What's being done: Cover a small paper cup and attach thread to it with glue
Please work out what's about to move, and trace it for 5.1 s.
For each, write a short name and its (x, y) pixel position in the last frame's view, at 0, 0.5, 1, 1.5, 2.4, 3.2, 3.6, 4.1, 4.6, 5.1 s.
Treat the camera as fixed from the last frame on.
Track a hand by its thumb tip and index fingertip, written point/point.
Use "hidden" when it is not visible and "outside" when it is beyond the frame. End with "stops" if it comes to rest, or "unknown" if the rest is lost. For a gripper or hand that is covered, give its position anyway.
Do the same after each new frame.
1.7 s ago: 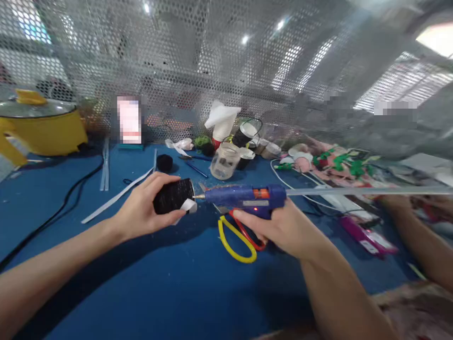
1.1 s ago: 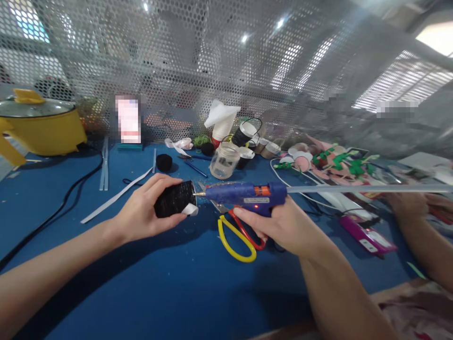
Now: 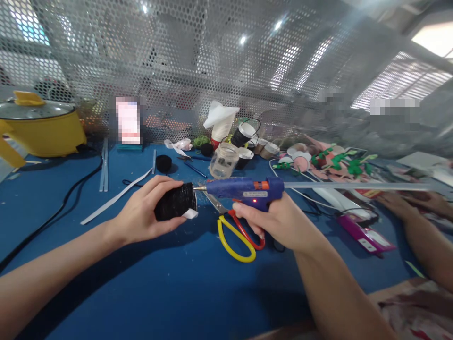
black thread-wrapped paper cup: (176, 202) (173, 197) (172, 197) (173, 198) (182, 202) (172, 222) (172, 227) (174, 231) (176, 239) (175, 252)
blue hot glue gun: (249, 192) (240, 183) (245, 154) (235, 151) stops
short white ribbon: (190, 214) (188, 207) (186, 205) (186, 206) (177, 214) (189, 209) (185, 215) (187, 215) (189, 219) (190, 229)
left hand: (182, 217)/(185, 185) (183, 209)/(180, 181) (182, 208)/(179, 182) (182, 208)/(179, 183) (172, 197)/(184, 188) (182, 195)/(185, 190) (181, 193)/(181, 182) (182, 201)/(176, 198) (183, 204)/(175, 204) (185, 213)/(176, 218)
right hand: (233, 206)/(249, 223) (230, 196)/(244, 214) (238, 161)/(239, 166) (232, 140)/(231, 153) (192, 213)/(194, 211) (190, 229)/(195, 229) (191, 235)/(201, 235) (193, 236)/(202, 234) (195, 240)/(201, 238) (194, 252)/(198, 247)

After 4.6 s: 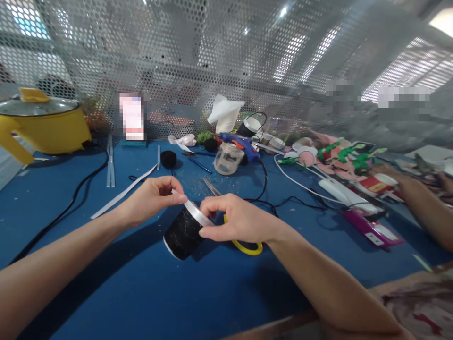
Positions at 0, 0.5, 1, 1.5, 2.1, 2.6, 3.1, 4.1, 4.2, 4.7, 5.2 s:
black thread-wrapped paper cup: (185, 232) (184, 245) (184, 235) (184, 231) (179, 220) (183, 212) (187, 210) (186, 201) (186, 201) (185, 212) (183, 209)
short white ribbon: (196, 212) (198, 222) (198, 218) (198, 214) (186, 202) (188, 191) (189, 191) (191, 188) (191, 188) (190, 192) (189, 199)
left hand: (189, 198)/(182, 198) (193, 206)/(183, 211) (191, 198)/(182, 204) (190, 195)/(182, 200) (177, 202)/(196, 212) (201, 216)/(200, 205) (206, 218)/(196, 201) (203, 217)/(190, 183) (203, 216)/(191, 183) (198, 199)/(195, 193) (182, 186)/(197, 200)
right hand: (203, 233)/(208, 231) (203, 244)/(207, 239) (207, 216)/(202, 228) (200, 207)/(210, 225) (194, 221)/(207, 225) (195, 202)/(206, 210) (193, 199)/(203, 208) (197, 199)/(204, 207) (197, 200)/(204, 207) (196, 205)/(205, 213) (223, 185)/(206, 192)

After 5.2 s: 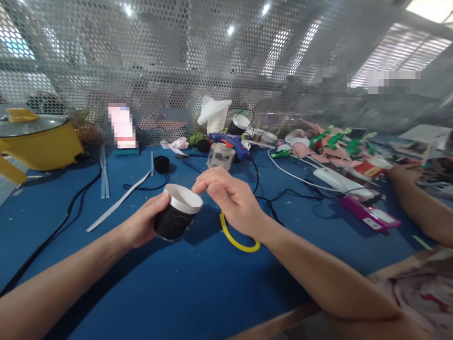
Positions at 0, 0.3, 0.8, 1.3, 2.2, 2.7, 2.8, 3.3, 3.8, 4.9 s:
black thread-wrapped paper cup: (176, 214) (174, 217) (172, 218) (181, 215) (176, 217) (180, 204) (179, 204) (178, 202) (176, 202) (167, 191)
blue hot glue gun: (232, 144) (232, 144) (232, 144) (232, 144) (232, 144) (232, 144) (232, 144) (228, 140) (234, 133) (245, 190)
short white ribbon: (182, 204) (178, 206) (178, 211) (176, 218) (183, 199) (187, 198) (188, 201) (187, 193) (188, 192) (184, 177)
left hand: (173, 192)/(191, 204) (170, 191)/(191, 207) (166, 195)/(190, 211) (188, 228)/(190, 201) (182, 198)/(187, 204) (187, 219)/(183, 183) (182, 220)/(183, 183) (185, 217)/(181, 187) (183, 211)/(183, 188) (176, 196)/(171, 174)
right hand: (210, 187)/(196, 196) (187, 211)/(197, 217) (194, 206)/(194, 215) (190, 204)/(210, 214) (184, 213)/(194, 216) (242, 137)/(244, 140) (240, 138)/(247, 143) (231, 145)/(232, 148) (232, 150)/(233, 147) (231, 206)/(230, 208)

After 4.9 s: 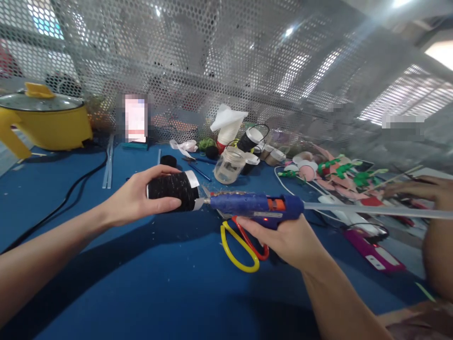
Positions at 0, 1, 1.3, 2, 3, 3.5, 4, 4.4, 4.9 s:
black thread-wrapped paper cup: (173, 192) (175, 194) (177, 197) (173, 193) (173, 203) (171, 202) (169, 201) (174, 204) (173, 197)
blue hot glue gun: (260, 207) (264, 207) (267, 206) (264, 210) (271, 214) (266, 219) (266, 218) (266, 197) (250, 141)
short white ribbon: (193, 180) (196, 184) (197, 188) (195, 194) (193, 198) (191, 207) (185, 202) (193, 210) (192, 197)
left hand: (182, 199)/(180, 175) (184, 204)/(182, 178) (186, 210)/(185, 181) (180, 193)/(181, 178) (180, 209)/(186, 186) (178, 197)/(185, 189) (173, 192)/(183, 192) (178, 205)/(185, 190) (180, 196)/(180, 182)
right hand: (238, 219)/(236, 221) (241, 217)/(240, 214) (242, 215)/(241, 213) (240, 220)/(240, 215) (240, 222)/(243, 220) (238, 228)/(241, 227) (237, 230)/(240, 226) (243, 213)/(239, 215) (245, 144)/(245, 157)

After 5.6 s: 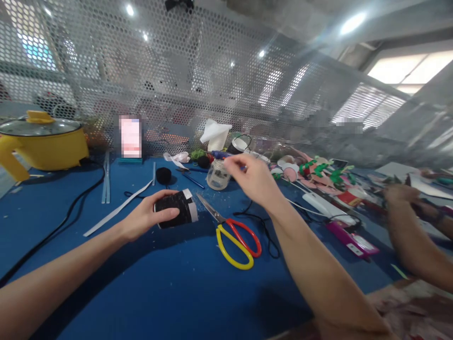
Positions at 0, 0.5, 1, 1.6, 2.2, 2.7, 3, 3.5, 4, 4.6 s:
left hand: (180, 208)/(181, 195) (183, 209)/(187, 200) (187, 215)/(187, 201) (190, 222)/(187, 199) (190, 226)/(188, 200) (189, 226)/(188, 199) unknown
right hand: (225, 162)/(224, 166) (194, 221)/(202, 221) (195, 218)/(200, 220) (196, 217)/(200, 221) (197, 218)/(202, 222) (199, 221)/(203, 223) (200, 220)/(205, 222) (200, 218)/(203, 220) (202, 213)/(199, 213) (199, 215)/(200, 217)

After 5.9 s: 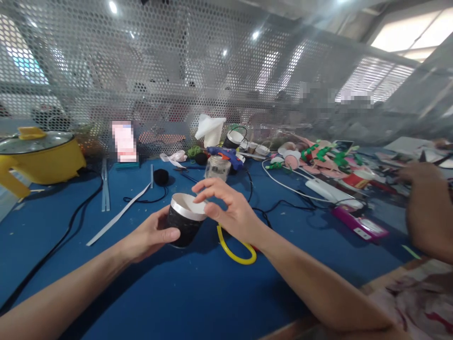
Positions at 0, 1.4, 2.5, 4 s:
left hand: (183, 230)/(193, 207) (188, 225)/(189, 212) (196, 235)/(181, 207) (197, 231)/(186, 212)
right hand: (199, 209)/(196, 208) (189, 210)/(197, 218) (194, 203)/(194, 220) (193, 211)/(198, 221)

